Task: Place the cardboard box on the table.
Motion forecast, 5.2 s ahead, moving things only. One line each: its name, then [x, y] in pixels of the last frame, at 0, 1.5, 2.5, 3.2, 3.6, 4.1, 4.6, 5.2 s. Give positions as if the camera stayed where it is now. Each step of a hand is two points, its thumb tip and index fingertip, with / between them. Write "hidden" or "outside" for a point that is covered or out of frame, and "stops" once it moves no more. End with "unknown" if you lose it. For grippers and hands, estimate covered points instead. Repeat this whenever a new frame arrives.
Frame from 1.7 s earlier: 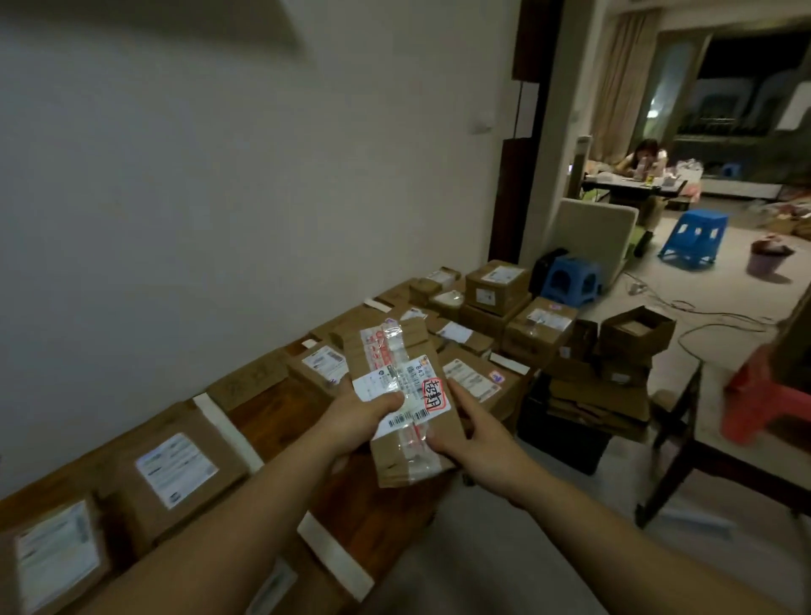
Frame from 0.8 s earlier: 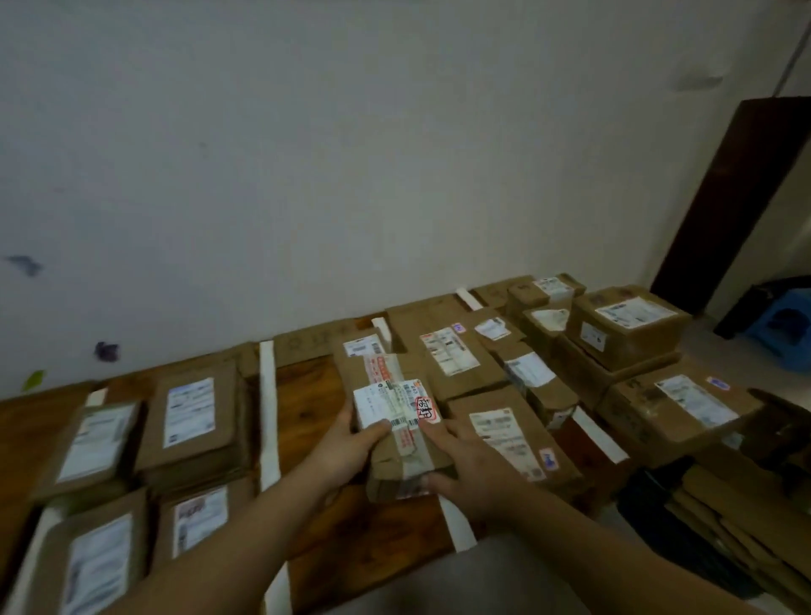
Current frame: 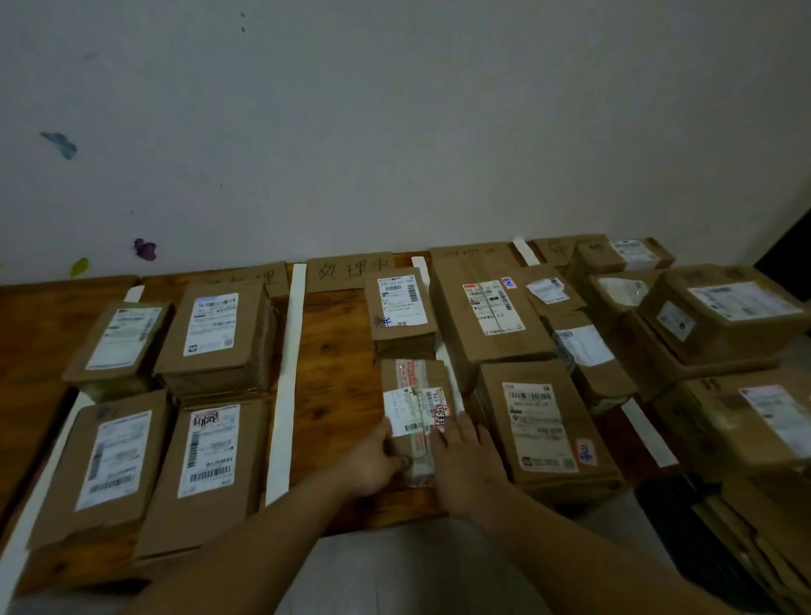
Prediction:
small cardboard box with red-printed tape: [417, 416] hidden hidden hidden hidden hidden [431, 406] [431, 406]
left hand: [406, 458]/[403, 410] outside outside outside outside outside outside outside
right hand: [428, 472]/[430, 416] outside outside outside outside outside outside outside

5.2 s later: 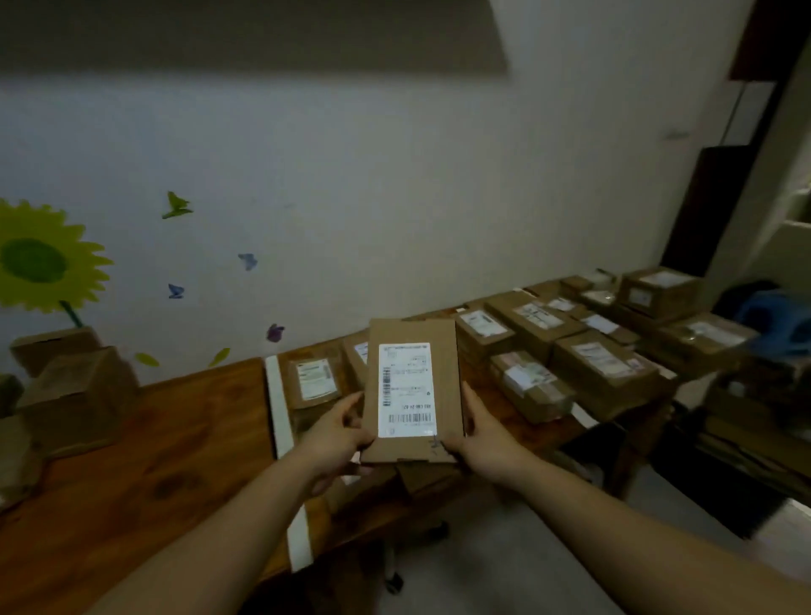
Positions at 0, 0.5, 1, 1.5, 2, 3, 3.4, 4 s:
flat cardboard box with white label: [412, 389] [491, 367] [462, 346] [454, 348] [447, 347] [436, 352] stops
left hand: [375, 434]/[364, 389] [485, 397]/[475, 361] [460, 368]/[453, 348] [457, 362]/[453, 352] [461, 360]/[445, 348] [146, 427]/[101, 403] outside [24, 399]/[18, 383]
right hand: [428, 429]/[446, 369] [515, 404]/[511, 369] [484, 359]/[480, 347] [478, 358]/[469, 350] [475, 367]/[463, 348] [207, 382]/[212, 369] [81, 401]/[94, 388] [67, 390]/[83, 369]

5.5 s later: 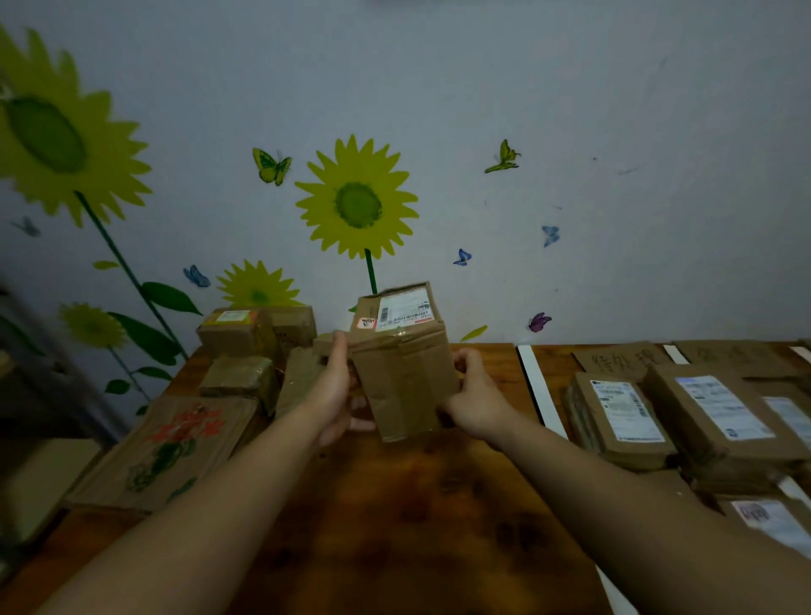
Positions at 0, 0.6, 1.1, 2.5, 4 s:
deep cardboard box with printed checkboxes: [403, 361] [368, 383] [512, 429] outside hidden
left hand: [346, 333]/[384, 354] [321, 453]/[308, 398] [488, 503]/[459, 437] outside [464, 565]/[385, 505]
right hand: [429, 401]/[441, 359] [375, 454]/[402, 415] [546, 535]/[575, 476] outside [596, 529]/[567, 458]

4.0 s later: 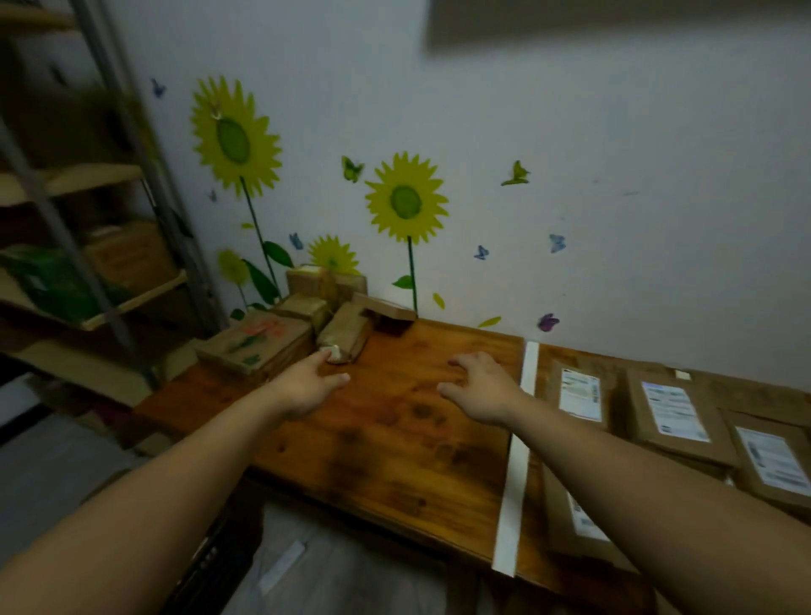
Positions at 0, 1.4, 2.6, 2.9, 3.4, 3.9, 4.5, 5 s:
flat cardboard box with two red stickers: [384, 311] [391, 318] [484, 362] [513, 440] [661, 507] [695, 548] [694, 543] [690, 525]
left hand: [351, 369]/[329, 342] [366, 294]/[364, 300] [430, 354]/[441, 342] [444, 402]/[472, 393] [602, 451]/[591, 422] [660, 500]/[642, 463] [717, 586]/[704, 552] [608, 490]/[576, 443]
right hand: [435, 382]/[449, 357] [381, 302]/[384, 303] [466, 360]/[493, 360] [524, 418]/[584, 421] [750, 565]/[765, 571] outside [755, 611]/[791, 593] [684, 526]/[693, 497]

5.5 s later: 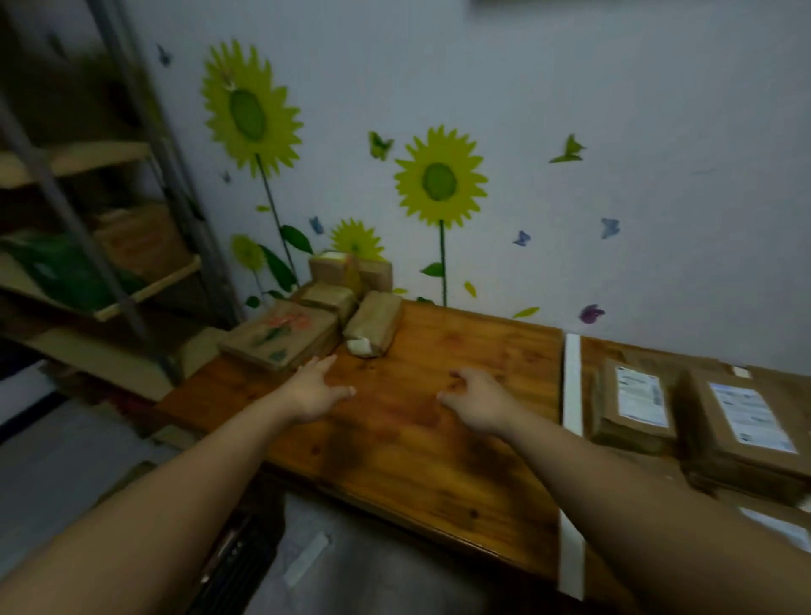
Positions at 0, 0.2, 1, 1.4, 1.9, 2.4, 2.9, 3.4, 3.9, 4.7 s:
crumpled tape-wrapped cardboard parcel: [373, 323] [373, 323] [372, 323] [375, 334] [382, 354] [373, 345] [384, 338] [379, 318] [390, 285] [577, 430]
left hand: [358, 386]/[332, 353] [293, 366]/[275, 340] [356, 315]/[355, 308] [363, 331]/[360, 332] [359, 349]/[355, 344] [352, 306]/[353, 319] [355, 318]/[359, 300] [348, 269]/[359, 273] [345, 265]/[348, 235] [550, 407]/[558, 394]
right hand: [433, 391]/[449, 371] [367, 371]/[387, 354] [372, 319]/[379, 318] [365, 332]/[386, 328] [363, 356]/[381, 347] [370, 303]/[370, 329] [375, 321]/[397, 307] [366, 287]/[388, 260] [374, 280]/[360, 282] [570, 437]/[598, 407]

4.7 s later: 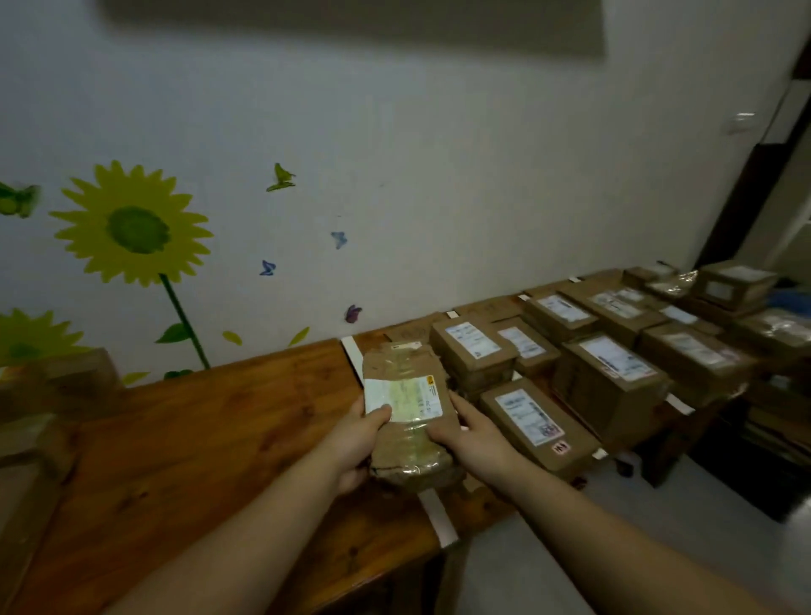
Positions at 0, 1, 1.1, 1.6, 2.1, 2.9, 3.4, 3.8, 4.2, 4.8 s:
crumpled tape-wrapped cardboard parcel: [409, 412] [465, 441] [465, 444] [469, 422] stops
wide cardboard box with red and green print: [25, 526] [25, 526] [25, 526] [25, 526] [25, 526] outside [45, 502] [132, 421] [256, 371] [262, 327]
left hand: [392, 407]/[389, 392] [484, 453]/[452, 418] [482, 455]/[446, 420] [350, 420]/[299, 407] [13, 522]/outside outside outside [44, 425]/[54, 417] [193, 371]/[186, 367] [185, 303]/[149, 292]
right hand: [422, 420]/[424, 385] [499, 457]/[492, 414] [499, 458]/[493, 416] [386, 403]/[377, 380] [134, 473]/[150, 438] outside [76, 494]/[121, 475] [176, 396]/[202, 385] [297, 353]/[324, 340] [312, 323]/[331, 288]

